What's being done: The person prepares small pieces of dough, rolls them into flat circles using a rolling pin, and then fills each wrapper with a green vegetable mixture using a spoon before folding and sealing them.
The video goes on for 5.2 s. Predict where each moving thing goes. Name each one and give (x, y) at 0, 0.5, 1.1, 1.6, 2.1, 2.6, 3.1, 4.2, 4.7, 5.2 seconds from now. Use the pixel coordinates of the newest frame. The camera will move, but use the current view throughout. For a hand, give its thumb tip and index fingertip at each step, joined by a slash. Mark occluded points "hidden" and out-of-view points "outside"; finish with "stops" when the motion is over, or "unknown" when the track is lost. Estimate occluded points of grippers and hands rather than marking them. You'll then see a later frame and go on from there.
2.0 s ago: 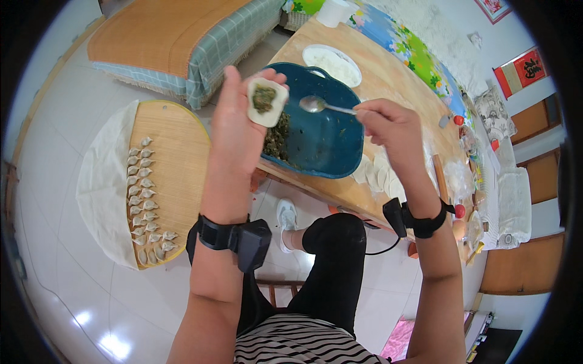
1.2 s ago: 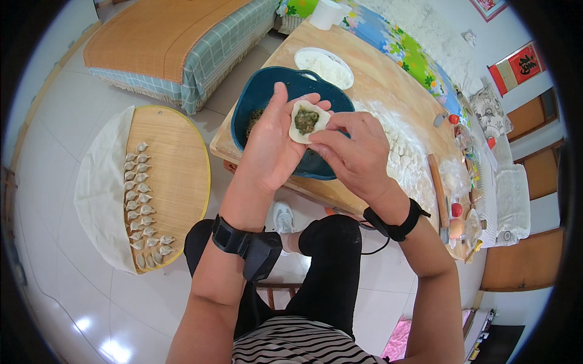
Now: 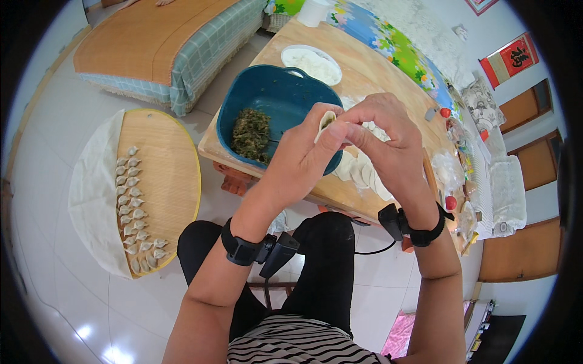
dumpling wrapper with green filling: (328, 126) (353, 147) (342, 148) (345, 160) (343, 152) (285, 148) (126, 208) (156, 233) stops
left hand: (342, 122)/(343, 119) (350, 134)/(342, 142) (330, 119)/(354, 136) (334, 130)/(355, 137) (328, 123)/(351, 133) (275, 115)/(300, 119) (136, 203)/(133, 199) (144, 218)/(144, 209) unknown
right hand: (342, 131)/(345, 124) (361, 139)/(353, 127) (349, 125)/(322, 114) (354, 136)/(323, 111) (354, 130)/(333, 108) (383, 144)/(353, 116) (367, 156)/(340, 138) (327, 188)/(324, 156) (370, 171)/(369, 144) (413, 205)/(415, 178)

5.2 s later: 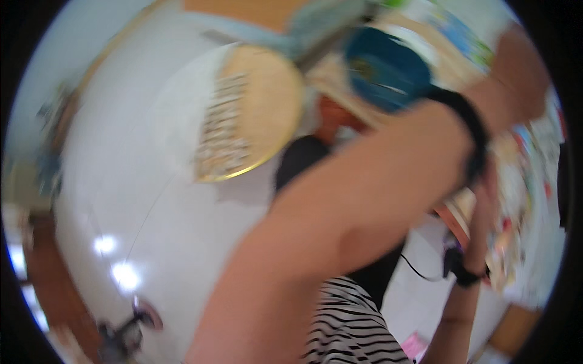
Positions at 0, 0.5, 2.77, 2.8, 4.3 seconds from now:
dumpling wrapper with green filling: hidden (448, 156) (333, 22) stops
left hand: (532, 75)/(530, 65) (433, 73)/(438, 68) (321, 10)/(336, 12) unknown
right hand: (475, 163)/(478, 142) (452, 156)/(454, 148) (388, 82)/(388, 86) (389, 83)/(388, 87) (405, 74)/(402, 82)

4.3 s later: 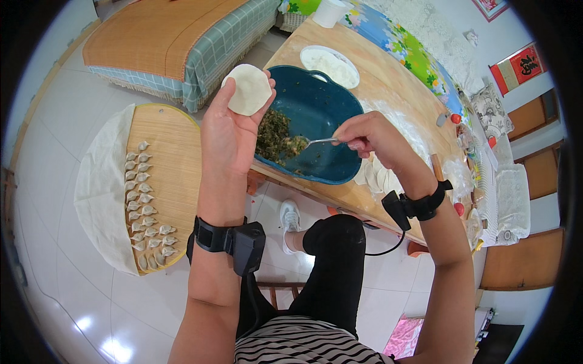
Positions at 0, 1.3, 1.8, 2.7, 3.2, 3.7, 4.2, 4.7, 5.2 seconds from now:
metal spoon: (316, 141) (325, 107) (343, 111) (321, 146) (307, 161) (313, 143) (325, 108) (315, 112) (298, 130)
dumpling wrapper with green filling: (247, 89) (299, 113) (304, 118) (264, 101) (267, 101) (260, 99) (272, 104) (290, 112) (259, 96)
left hand: (231, 79)/(250, 71) (263, 82)/(307, 93) (273, 81)/(318, 100) (228, 74)/(269, 76) (235, 75)/(271, 77) (226, 75)/(265, 74) (238, 77)/(276, 80) (256, 77)/(298, 87) (217, 74)/(263, 73)
right hand: (341, 134)/(338, 143) (357, 128)/(355, 117) (375, 122)/(370, 120) (342, 145)/(339, 147) (326, 155)/(323, 159) (341, 139)/(333, 145) (358, 113)/(349, 119) (352, 114)/(343, 118) (318, 131)/(312, 133)

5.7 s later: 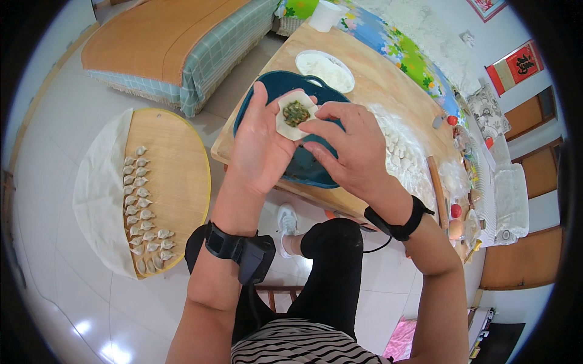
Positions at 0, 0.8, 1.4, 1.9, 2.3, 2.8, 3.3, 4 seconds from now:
dumpling wrapper with green filling: (296, 115) (326, 121) (332, 125) (348, 146) (351, 150) (346, 162) (347, 173) (349, 192)
left hand: (255, 84)/(305, 91) (343, 129)/(337, 97) (341, 120)/(346, 114) (341, 134)/(342, 135) (326, 124)/(352, 135) (335, 135)/(358, 142) (357, 168)/(367, 182) (316, 131)/(377, 179)
right hand: (318, 143)/(314, 129) (342, 121)/(347, 109) (348, 123)/(348, 119) (359, 140)/(350, 132) (346, 148)/(331, 108) (353, 143)/(330, 126) (361, 177)/(340, 139) (390, 210)/(396, 146)

